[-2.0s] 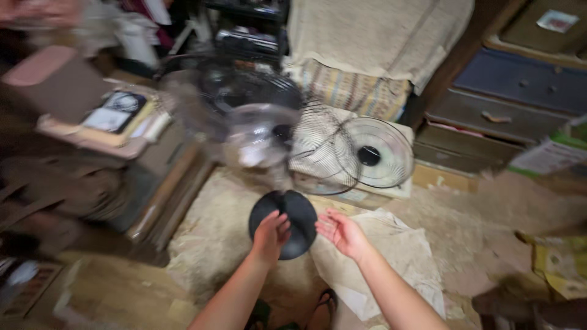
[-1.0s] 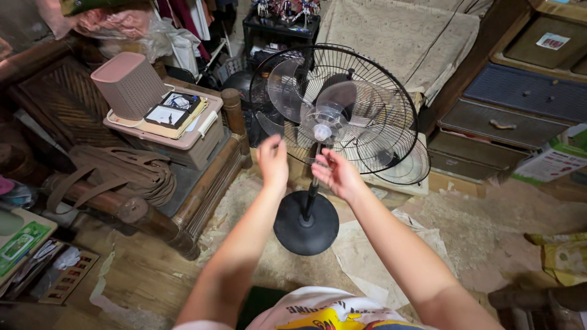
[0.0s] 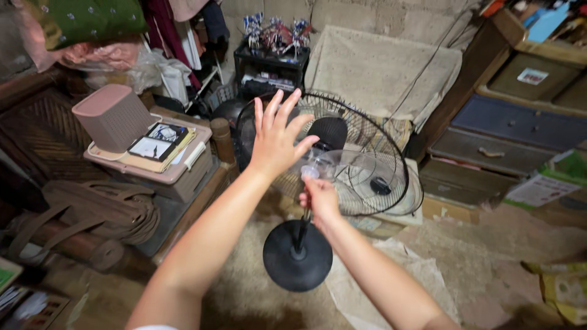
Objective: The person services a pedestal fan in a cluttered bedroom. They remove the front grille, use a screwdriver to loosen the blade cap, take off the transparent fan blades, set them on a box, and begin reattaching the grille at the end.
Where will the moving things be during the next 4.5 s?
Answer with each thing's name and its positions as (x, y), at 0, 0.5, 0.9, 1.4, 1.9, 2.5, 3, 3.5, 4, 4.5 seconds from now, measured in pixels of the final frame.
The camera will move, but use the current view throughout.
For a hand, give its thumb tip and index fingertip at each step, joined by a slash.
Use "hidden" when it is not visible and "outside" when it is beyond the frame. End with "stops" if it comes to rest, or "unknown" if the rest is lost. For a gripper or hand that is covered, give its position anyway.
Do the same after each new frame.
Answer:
translucent blade cap: (310, 172) (318, 180) (326, 194) (325, 198) (327, 196) (321, 193) (322, 193) (327, 194) (322, 195) (337, 199)
transparent fan blades: (316, 163) (313, 168) (306, 175) (309, 179) (309, 179) (309, 179) (312, 179) (315, 180) stops
black pedestal fan with rear grille: (326, 142) (320, 143) (311, 148) stops
left hand: (316, 138)/(309, 118) (288, 138)/(286, 129) (268, 144)/(269, 126) (274, 168)/(273, 140) (268, 163)/(273, 156) (269, 162)/(260, 149) (272, 148)/(279, 147) (270, 151)/(277, 152) (273, 151)/(279, 152) (282, 153)/(290, 153)
right hand: (305, 172)/(305, 181) (320, 182)/(313, 186) (325, 209)/(326, 206) (325, 226)/(325, 222) (317, 198)/(323, 196) (316, 194)/(324, 197) (314, 189)/(323, 200) (323, 191)/(315, 200) (327, 198)/(315, 198) (345, 205)/(323, 204)

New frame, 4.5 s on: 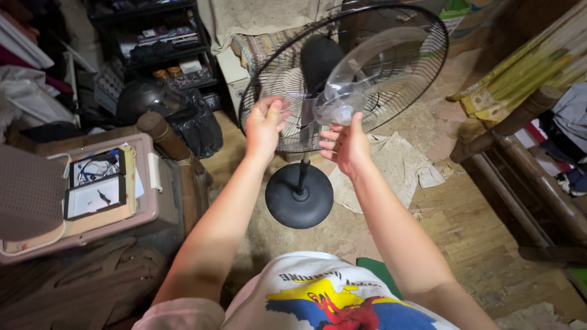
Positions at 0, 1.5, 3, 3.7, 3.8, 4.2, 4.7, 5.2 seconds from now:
translucent blade cap: (342, 116) (348, 111) (347, 113) (332, 124) (332, 124) (333, 123) (339, 117) (348, 112)
left hand: (278, 98)/(282, 95) (280, 97)/(284, 95) (281, 102)/(285, 99) (263, 115)/(268, 112) (263, 115)/(267, 112) (265, 114)/(270, 110) (273, 105)/(278, 103) (280, 103)/(284, 101)
right hand: (357, 115)/(331, 128) (349, 109)/(353, 114) (336, 106)/(357, 102) (335, 122)/(342, 121) (329, 123)/(343, 118) (333, 119)/(345, 116) (345, 113)/(335, 116) (358, 112)/(349, 115)

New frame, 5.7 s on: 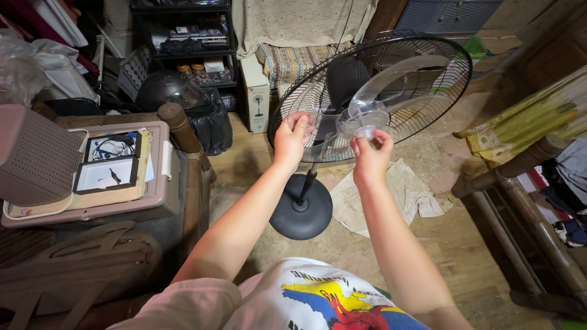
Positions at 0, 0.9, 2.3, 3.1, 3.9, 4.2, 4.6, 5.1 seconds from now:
translucent blade cap: (365, 134) (366, 130) (409, 171) (426, 139) (374, 135) (370, 135) (361, 131) hidden
transparent fan blades: (362, 123) (362, 119) (350, 123) stops
round front grille with black center: hidden hidden (348, 117) (348, 117) (348, 117) (350, 111) (350, 106) (350, 101)
left hand: (306, 113)/(309, 111) (305, 112)/(308, 110) (354, 175)/(360, 180) (394, 136)/(401, 137) (348, 150)/(341, 153) (347, 145)/(339, 150) (349, 146)/(340, 149) (338, 149)/(335, 149)
right hand: (364, 128)/(378, 125) (367, 127)/(372, 130) (414, 169)/(407, 169) (431, 136)/(423, 138) (370, 134)/(371, 131) (367, 135)/(366, 130) (363, 134)/(361, 131) (355, 129)/(352, 130)

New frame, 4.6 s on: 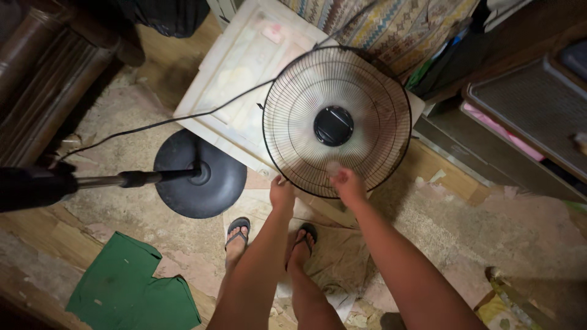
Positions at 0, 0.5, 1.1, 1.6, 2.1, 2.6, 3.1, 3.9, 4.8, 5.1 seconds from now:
black pedestal fan with rear grille: (28, 188) (28, 188) (28, 188) (28, 188) (28, 188) (28, 188) (28, 188) (28, 188) outside outside
left hand: (290, 175)/(281, 166) (227, 177)/(230, 172) outside outside unknown
right hand: (328, 176)/(336, 168) (299, 167)/(295, 165) (98, 213)/(94, 194) outside/(3, 151) outside outside outside outside/(62, 230) outside outside

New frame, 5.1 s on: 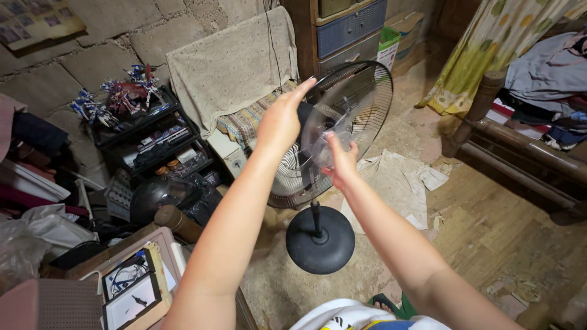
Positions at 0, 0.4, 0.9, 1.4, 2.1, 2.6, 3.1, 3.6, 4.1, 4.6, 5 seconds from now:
transparent fan blades: (330, 149) (333, 156) (375, 172) (381, 183) (470, 147) (451, 116) (381, 106) (328, 128) (317, 137) (317, 131) (316, 126)
black pedestal fan with rear grille: (309, 131) (305, 133) (314, 134) (297, 138) stops
left hand: (289, 110)/(311, 81) (284, 113)/(307, 83) (300, 104)/(295, 73) (336, 163)/(313, 133) (395, 150)/(394, 147) (391, 145)/(375, 145) (363, 148)/(349, 152) (343, 154)/(335, 158) (346, 164)/(342, 168) (350, 156)/(346, 160) (348, 158)/(343, 157)
right hand: (328, 126)/(349, 133) (333, 134)/(354, 140) (357, 176)/(398, 159) (365, 205)/(392, 161) (524, 153)/(521, 151) (504, 127)/(497, 131) (420, 112)/(416, 114) (346, 127)/(344, 129) (335, 145)/(333, 146) (329, 147)/(325, 147) (335, 137)/(331, 140)

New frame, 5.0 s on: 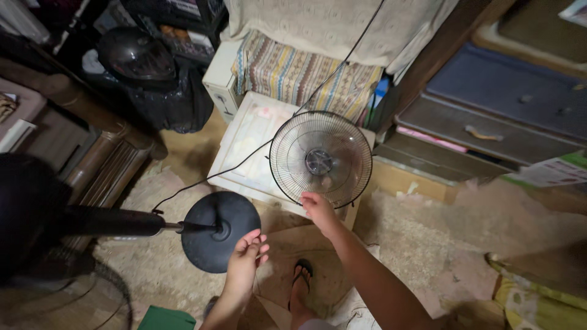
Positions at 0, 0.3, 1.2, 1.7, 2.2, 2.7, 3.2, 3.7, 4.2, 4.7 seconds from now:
black pedestal fan with rear grille: (28, 215) (28, 215) (70, 183) (44, 199) (102, 200) (78, 229) (85, 213) (95, 210) (99, 218) (94, 222)
left hand: (255, 242)/(259, 232) (261, 246)/(265, 234) (134, 285)/(151, 265) (70, 310)/(90, 289) outside/(4, 230) outside outside outside outside outside
right hand: (303, 199)/(300, 194) (301, 199)/(298, 194) (217, 255)/(233, 226) (177, 278)/(206, 237) (165, 272)/(191, 258) (67, 269)/(106, 246) (36, 231)/(71, 225) (57, 215)/(90, 235) (76, 223)/(91, 249) (57, 240)/(97, 237)

